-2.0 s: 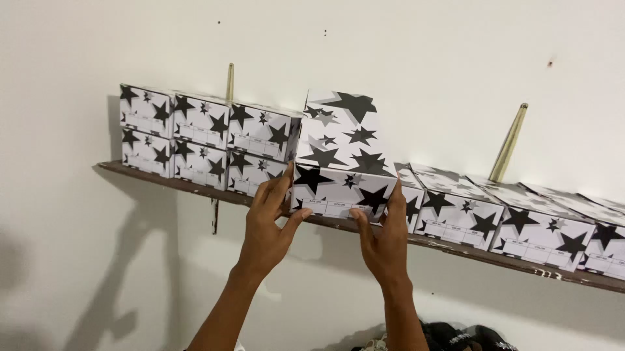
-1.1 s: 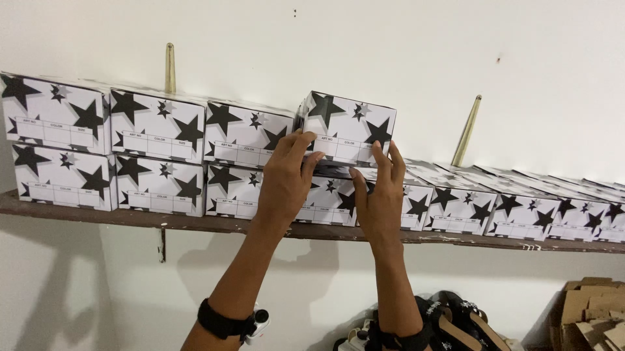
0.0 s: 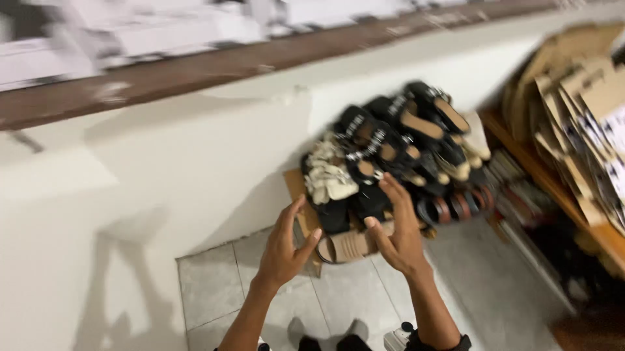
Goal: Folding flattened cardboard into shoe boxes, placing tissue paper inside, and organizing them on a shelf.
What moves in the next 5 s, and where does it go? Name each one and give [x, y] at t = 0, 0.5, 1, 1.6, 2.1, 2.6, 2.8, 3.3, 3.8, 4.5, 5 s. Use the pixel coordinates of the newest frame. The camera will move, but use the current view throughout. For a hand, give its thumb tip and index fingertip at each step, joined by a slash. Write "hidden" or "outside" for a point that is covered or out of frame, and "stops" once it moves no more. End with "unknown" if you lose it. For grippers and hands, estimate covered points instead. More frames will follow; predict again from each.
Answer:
left hand: [318, 231]/[301, 197] [470, 287]/[459, 248] outside outside outside outside [614, 175]/[619, 172] outside outside outside outside
right hand: [368, 217]/[383, 181] [506, 303]/[523, 284] outside outside outside outside [609, 186]/[624, 176] outside outside outside outside

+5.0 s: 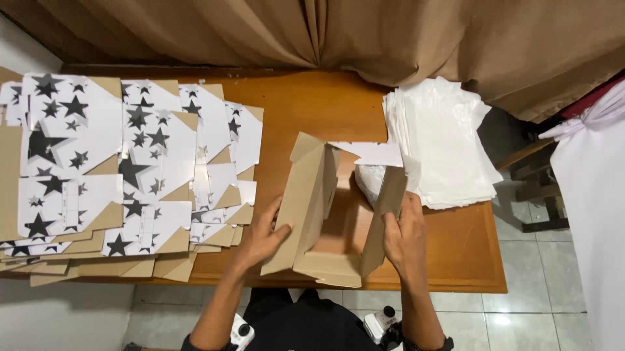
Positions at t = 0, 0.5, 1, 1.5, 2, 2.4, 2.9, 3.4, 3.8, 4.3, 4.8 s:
star-patterned foldable cardboard shoe box: [337, 213] [324, 212] [329, 210] [332, 208] [334, 201] [327, 202] [327, 201] [326, 203] [322, 201] [325, 218] [320, 219]
left hand: [291, 224]/[287, 195] [302, 226]/[295, 190] [325, 246]/[308, 196] [332, 251]/[311, 199] [339, 245]/[312, 195] [337, 238]/[305, 192] [328, 226]/[310, 191] [324, 236]/[311, 198] [328, 226]/[304, 194] [316, 229]/[317, 217] [323, 225]/[315, 215]
right hand: [390, 212]/[391, 192] [350, 209]/[361, 179] [341, 207]/[355, 179] [337, 221]/[350, 182] [333, 232]/[347, 195] [338, 267]/[342, 203] [334, 263]/[342, 200] [333, 186]/[348, 146] [331, 278]/[332, 231] [358, 258]/[354, 233] [353, 226]/[357, 206]

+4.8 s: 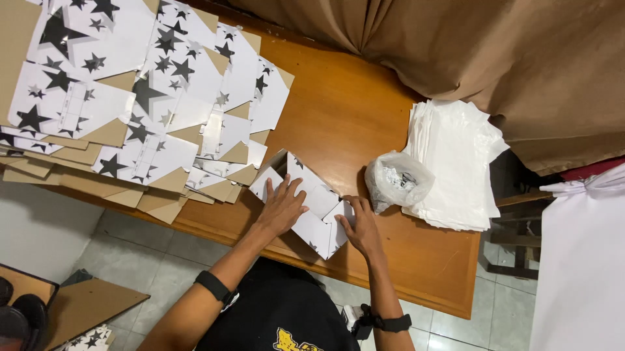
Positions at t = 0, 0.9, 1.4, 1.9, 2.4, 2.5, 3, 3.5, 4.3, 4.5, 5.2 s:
star-patterned foldable cardboard shoe box: [305, 205] [305, 209] [306, 218] [310, 215] [308, 221] [308, 220] [302, 222] [315, 218] [307, 216] stops
left hand: [307, 210]/[301, 198] [305, 210]/[302, 198] [267, 199]/[270, 183] [285, 203]/[284, 185] [283, 213]/[282, 188] [284, 213]/[283, 188] [278, 216]/[277, 191] [302, 214]/[293, 182] [305, 246]/[320, 219] [307, 244]/[320, 215] [313, 236]/[318, 207]
right hand: [336, 216]/[344, 199] [338, 217]/[349, 199] [344, 216]/[358, 194] [297, 245]/[305, 213] [301, 257]/[303, 218] [302, 258]/[303, 220] [295, 255]/[307, 205] [337, 217]/[353, 199] [338, 215]/[353, 201] [339, 218]/[351, 199] [347, 213]/[347, 201]

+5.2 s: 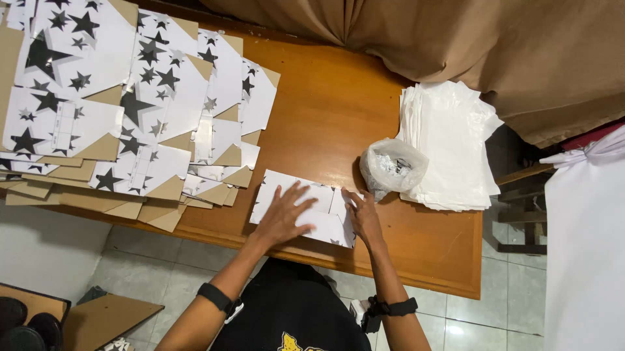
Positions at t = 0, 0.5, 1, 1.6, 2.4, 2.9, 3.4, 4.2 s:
star-patterned foldable cardboard shoe box: [306, 208] [305, 204] [313, 170] [309, 172] [291, 168] [313, 121] stops
white tissue paper sheet: hidden hidden hidden hidden [450, 134] [450, 134] [450, 134] [447, 118]
left hand: [314, 230]/[316, 200] [270, 171]/[252, 173] [266, 194]/[249, 165] [262, 205]/[246, 182] [259, 207]/[248, 186] [360, 223]/[361, 206] [411, 184]/[411, 175] [408, 180]/[410, 174]
right hand: [347, 204]/[346, 191] [341, 205]/[356, 191] [332, 213]/[363, 176] [334, 212]/[357, 187] [331, 213]/[352, 187] [391, 236]/[413, 217] [413, 199]/[425, 186] [423, 181]/[421, 172]

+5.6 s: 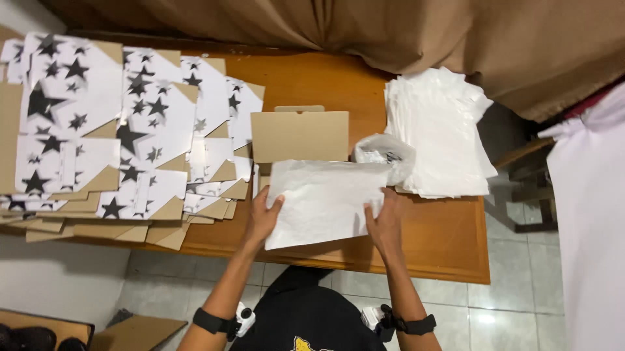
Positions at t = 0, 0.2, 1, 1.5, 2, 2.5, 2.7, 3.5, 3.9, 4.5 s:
white tissue paper sheet: [325, 203] [301, 196] [282, 184] [274, 177] [285, 196] [291, 202] [292, 202] [262, 198] stops
left hand: [282, 196]/[280, 187] [256, 194]/[255, 187] [242, 180]/[237, 175] [261, 191]/[261, 173] [266, 198]/[275, 185] [271, 205]/[284, 188] [269, 210]/[280, 194] [271, 194]/[272, 186] [289, 210]/[289, 202] [336, 162]/[337, 154]
right hand: [364, 206]/[377, 190] [353, 207]/[370, 199] [336, 194]/[341, 197] [302, 195]/[290, 177] [308, 205]/[301, 182] [313, 203]/[304, 185] [313, 205]/[308, 188] [292, 201]/[295, 187] [310, 216]/[317, 206] [345, 163]/[343, 155]

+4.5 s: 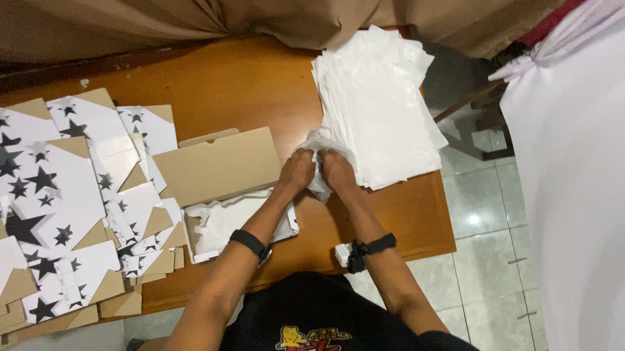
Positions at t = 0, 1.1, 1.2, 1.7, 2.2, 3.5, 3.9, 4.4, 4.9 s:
star-patterned foldable cardboard shoe box: [228, 197] [228, 197] [228, 197] [262, 208] [260, 215] [264, 236] [252, 236] [261, 227] [259, 227]
small silica gel packet: hidden [312, 202] [303, 213] [263, 229] [263, 229] [263, 229] hidden hidden hidden
left hand: [313, 164]/[312, 154] [304, 204]/[303, 200] [295, 217]/[291, 214] [202, 207]/[194, 198] [194, 194]/[214, 194] [202, 210]/[205, 209] [212, 228]/[211, 220] [221, 237]/[213, 225] [255, 254]/[262, 235]
right hand: [324, 164]/[319, 155] [312, 209]/[315, 200] [300, 221]/[303, 213] [308, 190]/[316, 172] [315, 174]/[337, 157] [334, 197]/[334, 194] [296, 228]/[313, 203] [281, 254]/[289, 219] [282, 253]/[285, 220]

